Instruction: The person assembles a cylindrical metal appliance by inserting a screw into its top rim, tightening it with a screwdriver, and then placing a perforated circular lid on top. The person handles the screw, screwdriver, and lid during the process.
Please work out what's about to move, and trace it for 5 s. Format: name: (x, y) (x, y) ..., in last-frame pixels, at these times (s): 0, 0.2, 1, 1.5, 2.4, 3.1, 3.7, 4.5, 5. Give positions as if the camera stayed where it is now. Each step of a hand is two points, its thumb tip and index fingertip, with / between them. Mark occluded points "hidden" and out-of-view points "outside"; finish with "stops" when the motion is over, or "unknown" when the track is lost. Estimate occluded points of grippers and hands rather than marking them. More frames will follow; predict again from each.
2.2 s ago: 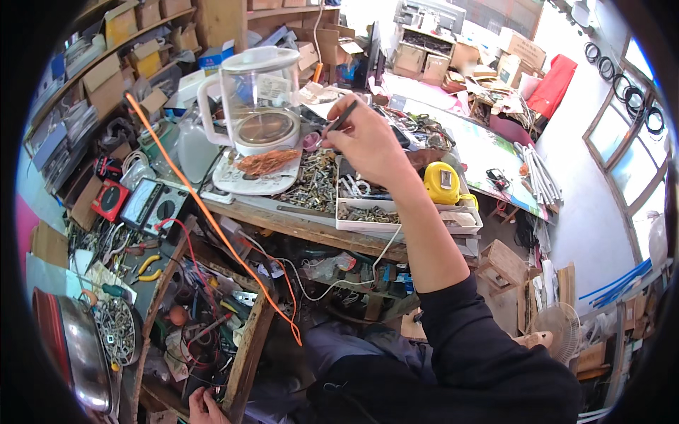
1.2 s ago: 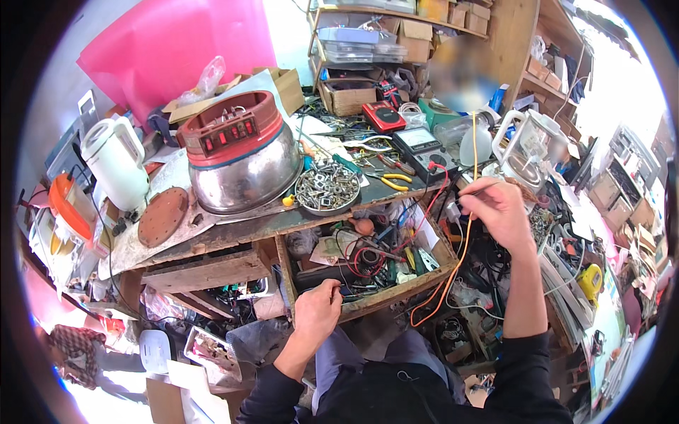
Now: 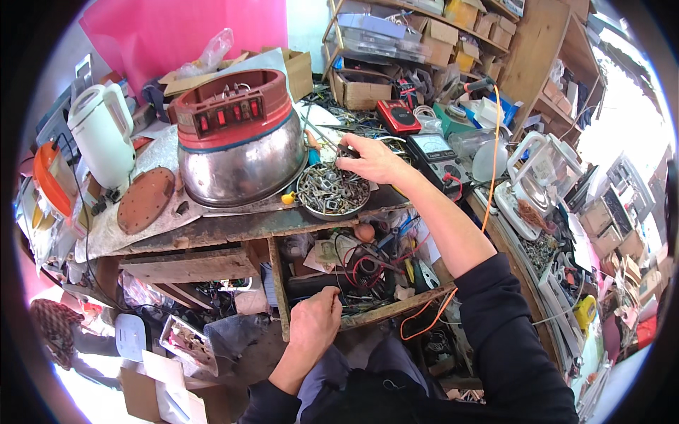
black tweezers: (349, 153) (352, 156) (360, 150) (365, 146) (332, 170) (343, 151) (359, 145) (351, 156) (364, 145)
right hand: (340, 163)/(344, 151) (342, 164)/(341, 155) (343, 141)/(348, 140) (356, 154)/(368, 152) (330, 187)/(325, 172) (340, 165)/(339, 157) (352, 156)/(353, 145) (351, 165)/(349, 159) (356, 154)/(356, 148)

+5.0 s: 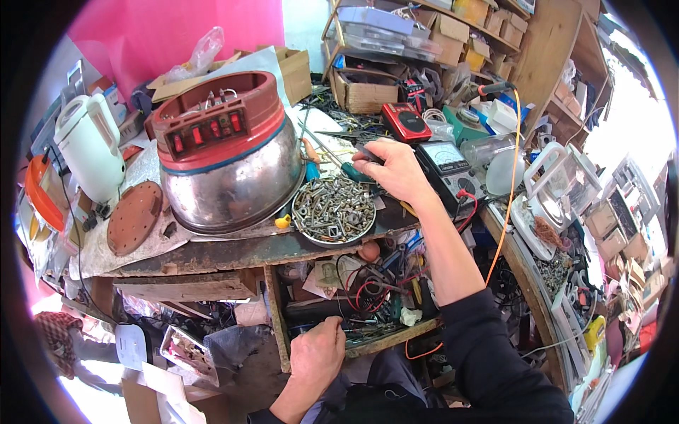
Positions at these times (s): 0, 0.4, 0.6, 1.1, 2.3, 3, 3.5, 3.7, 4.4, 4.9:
black tweezers: (369, 155) (403, 181) (383, 186) (350, 198) (362, 153) (360, 173) (360, 174) (363, 168) (361, 175) (370, 166)
right hand: (360, 166)/(359, 158) (393, 190)/(396, 185) (364, 203)/(370, 189) (344, 215)/(341, 193) (357, 168)/(360, 158) (347, 188)/(349, 181) (352, 182)/(356, 173) (354, 176)/(359, 167) (352, 184)/(356, 172) (358, 175)/(361, 168)

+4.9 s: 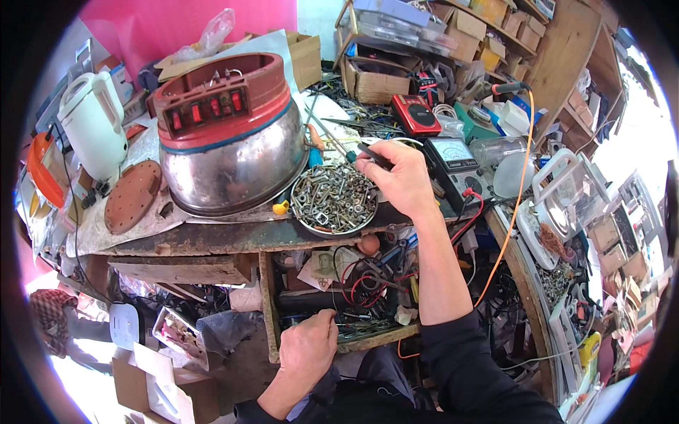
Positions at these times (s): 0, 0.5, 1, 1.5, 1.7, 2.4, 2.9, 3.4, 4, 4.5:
black tweezers: (376, 157) (372, 176) (375, 178) (376, 171) (378, 167) hidden hidden (351, 340) (349, 356) (345, 356)
small metal screw: hidden hidden hidden hidden hidden hidden (323, 306) (309, 346) (311, 360) (319, 364)
left hand: (333, 322)/(332, 315) (333, 322)/(331, 314) (333, 322)/(332, 315) (334, 322)/(332, 314) (332, 319)/(330, 310) (326, 307)/(326, 301) (310, 300)/(311, 292) (298, 351)/(282, 321) (308, 363)/(288, 338) (314, 367)/(298, 347)
right hand: (362, 165)/(366, 158) (367, 183)/(359, 178) (371, 185)/(366, 180) (365, 184)/(362, 179) (365, 183)/(364, 176) (348, 229)/(346, 228) (330, 303)/(331, 299) (321, 356)/(320, 348) (322, 363)/(322, 356) (324, 362)/(329, 357)

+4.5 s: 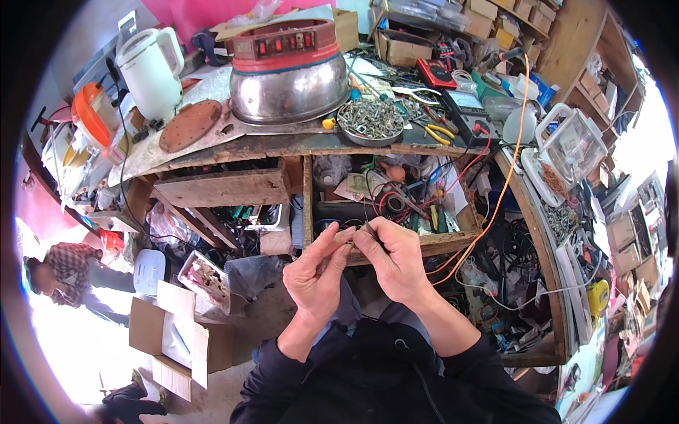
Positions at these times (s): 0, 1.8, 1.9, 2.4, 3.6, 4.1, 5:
black tweezers: (373, 234) (363, 243) (362, 244) hidden hidden hidden hidden
left hand: (345, 249)/(335, 222) (342, 254)/(340, 247) (341, 254)/(338, 247) (334, 258)/(334, 253) (331, 259)/(328, 260) (319, 253)/(327, 272) (239, 28)/(234, 34)
right hand: (355, 236)/(360, 237) (349, 240)/(354, 245) (348, 241)/(353, 241) (342, 247)/(348, 255) (336, 259)/(342, 255) (341, 270)/(334, 258) (348, 235)/(350, 232)

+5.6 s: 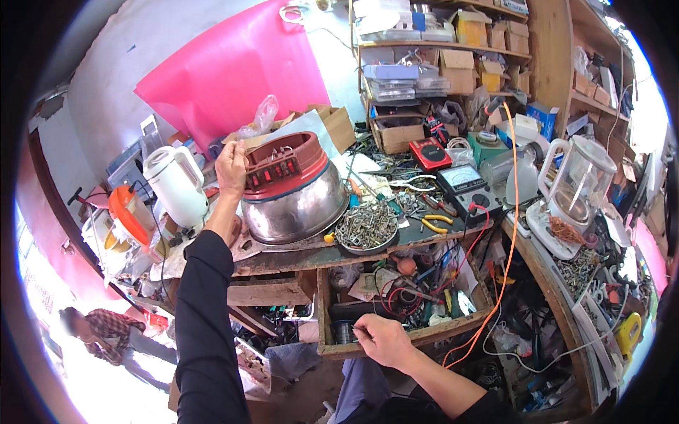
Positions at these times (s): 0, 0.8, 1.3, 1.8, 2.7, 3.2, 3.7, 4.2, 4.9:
red and steel round cooker: (291, 189) (243, 203) (265, 233) (273, 234) (259, 243) (265, 243) (261, 238) (260, 242) (266, 239)
black tweezers: hidden hidden hidden (360, 271) (334, 247) (342, 261) (322, 232) hidden hidden
small metal screw: hidden hidden hidden hidden hidden (318, 264) (289, 236) (279, 230) hidden
left hand: (242, 140)/(244, 153) (206, 124)/(203, 136) (241, 165)/(236, 169) (285, 172)/(278, 177) (193, 192)/(204, 205) (211, 201)/(216, 211) (225, 200)/(224, 209) (259, 209)/(264, 211) (258, 208)/(262, 210)
right hand: (358, 332)/(361, 329) (359, 330)/(361, 325) (359, 316)/(362, 314) (349, 273)/(350, 274) (324, 255)/(327, 257) (320, 271)/(321, 267) (293, 242)/(295, 237) (287, 234)/(289, 226) (285, 254)/(284, 231)

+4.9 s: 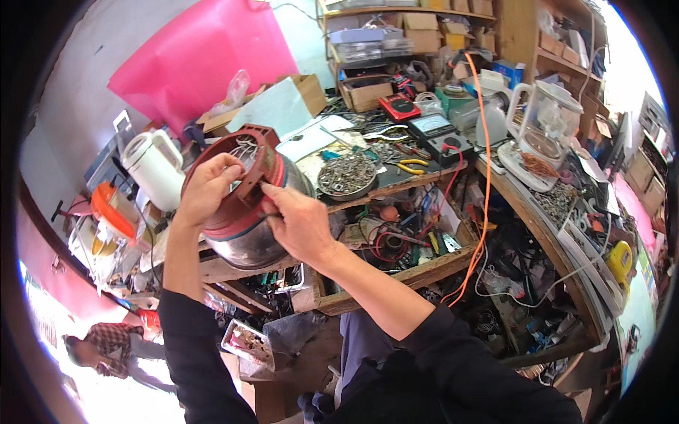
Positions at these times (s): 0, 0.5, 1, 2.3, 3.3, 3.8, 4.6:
short blue-handled screwdriver: (328, 156) (328, 156) (328, 156) (321, 127) (291, 187) stops
left hand: (239, 168)/(243, 170) (239, 166)/(242, 169) (241, 164)/(243, 168) (251, 169)/(255, 172) (249, 169)/(252, 172) (252, 173)/(257, 167) (252, 176)/(258, 157)
right hand: (270, 207)/(267, 184) (270, 225)/(266, 184) (373, 211)/(372, 213) (318, 131)/(330, 122) (290, 194)/(296, 177) (290, 195)/(289, 177) (286, 193)/(287, 175)

